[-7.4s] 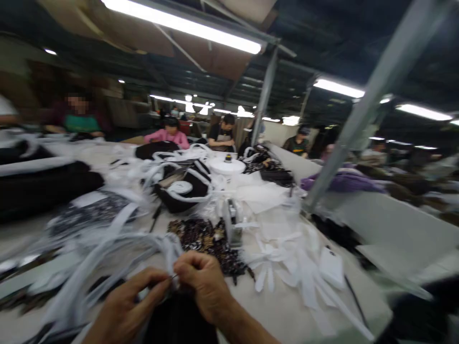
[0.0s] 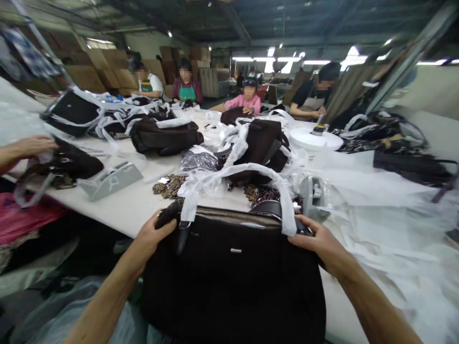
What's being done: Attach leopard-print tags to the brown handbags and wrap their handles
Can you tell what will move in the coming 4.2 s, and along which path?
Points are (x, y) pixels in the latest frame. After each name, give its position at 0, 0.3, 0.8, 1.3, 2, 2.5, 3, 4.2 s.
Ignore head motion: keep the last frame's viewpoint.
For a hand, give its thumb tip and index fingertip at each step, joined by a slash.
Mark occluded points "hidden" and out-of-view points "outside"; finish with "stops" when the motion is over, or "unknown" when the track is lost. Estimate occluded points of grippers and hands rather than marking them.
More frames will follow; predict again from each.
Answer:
dark brown handbag with white-wrapped handles: (233, 277) (235, 263) (236, 268) (234, 270) (232, 270) (231, 266) (230, 267) (232, 275)
leopard-print tag with ring and braided cord: hidden hidden hidden hidden (310, 239) (309, 234) (309, 218) (297, 227)
left hand: (180, 218)/(179, 214) (201, 226)/(195, 219) (241, 264)/(246, 234) (276, 247)/(274, 241) (278, 251)/(278, 243) (273, 248)/(281, 245) (277, 228)/(275, 213) (291, 253)/(293, 246)
right hand: (287, 234)/(285, 218) (279, 226)/(279, 223) (286, 261)/(290, 255) (311, 246)/(313, 255) (313, 247)/(311, 242) (319, 231)/(317, 235) (327, 198)/(326, 203) (312, 208)/(308, 203)

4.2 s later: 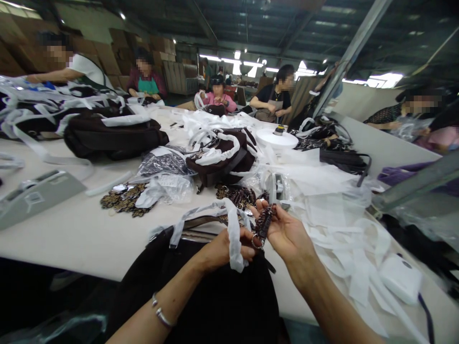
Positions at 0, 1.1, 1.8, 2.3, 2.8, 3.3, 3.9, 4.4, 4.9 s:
leopard-print tag with ring and braided cord: (263, 226) (249, 254) (248, 258) (265, 281) (257, 268) (252, 266) (253, 268) (257, 268) (257, 266)
left hand: (257, 255)/(259, 246) (249, 236)/(243, 239) (244, 232)/(240, 243) (237, 270)/(244, 245) (246, 251)/(249, 245) (246, 250)/(249, 243) stops
right hand: (274, 205)/(270, 201) (246, 242)/(245, 247) (248, 240)/(248, 248) (255, 251)/(260, 264) (256, 243)/(259, 257) (254, 243)/(256, 256) (251, 245)/(256, 256) (250, 246)/(253, 254) (253, 244)/(260, 256)

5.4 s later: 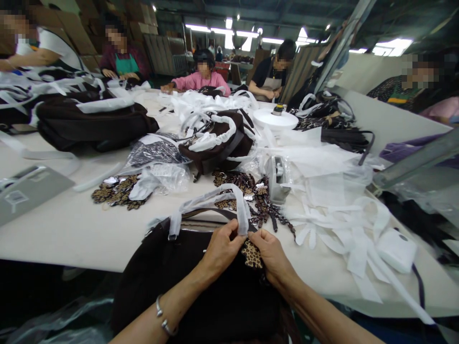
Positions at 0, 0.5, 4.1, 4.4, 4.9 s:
leopard-print tag with ring and braided cord: (251, 253) (258, 257) hidden (231, 256) (231, 257)
white foam wrapping sheet: hidden hidden (257, 203) (273, 188) (276, 187)
right hand: (248, 231)/(256, 241) (249, 237)/(254, 248) (276, 183)/(273, 187) (289, 176)/(293, 165) (277, 216)/(273, 217)

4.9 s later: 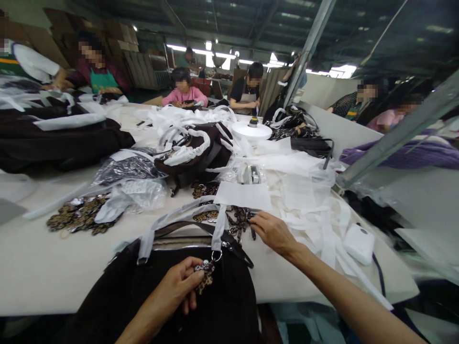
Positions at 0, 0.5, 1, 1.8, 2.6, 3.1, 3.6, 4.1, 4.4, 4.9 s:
leopard-print tag with ring and braided cord: (204, 274) (204, 274) (204, 274) (207, 276) (212, 280) stops
left hand: (208, 268)/(206, 269) (205, 267)/(205, 269) (207, 270)/(206, 271) (218, 270)/(212, 267) (215, 265)/(213, 268) (212, 268)/(212, 265) (210, 264)/(212, 262) (209, 261)/(209, 261) stops
right hand: (251, 225)/(248, 225) (231, 211)/(228, 213) (235, 196)/(232, 198) (229, 270)/(228, 278) (225, 263)/(224, 272) (225, 261)/(224, 269) (221, 257)/(222, 264) (220, 254)/(220, 261) (223, 253)/(222, 261) (218, 256)/(217, 262)

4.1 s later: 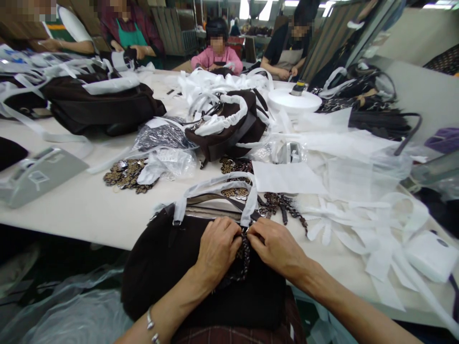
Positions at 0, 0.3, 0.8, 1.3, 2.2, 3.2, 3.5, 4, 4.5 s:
left hand: (239, 237)/(239, 237) (242, 236)/(242, 236) (241, 235)/(242, 236) (238, 238)/(236, 245) (239, 240)/(245, 241) (243, 246)/(245, 244) (242, 232)/(241, 244) (243, 241)/(241, 243) (241, 236)/(240, 240)
right hand: (252, 233)/(251, 239) (255, 233)/(254, 240) (249, 234)/(249, 239) (252, 233)/(248, 232) (256, 242)/(256, 251) (253, 243)/(250, 252) (251, 240)/(249, 249) (252, 241)/(248, 248) (252, 239)/(249, 241)

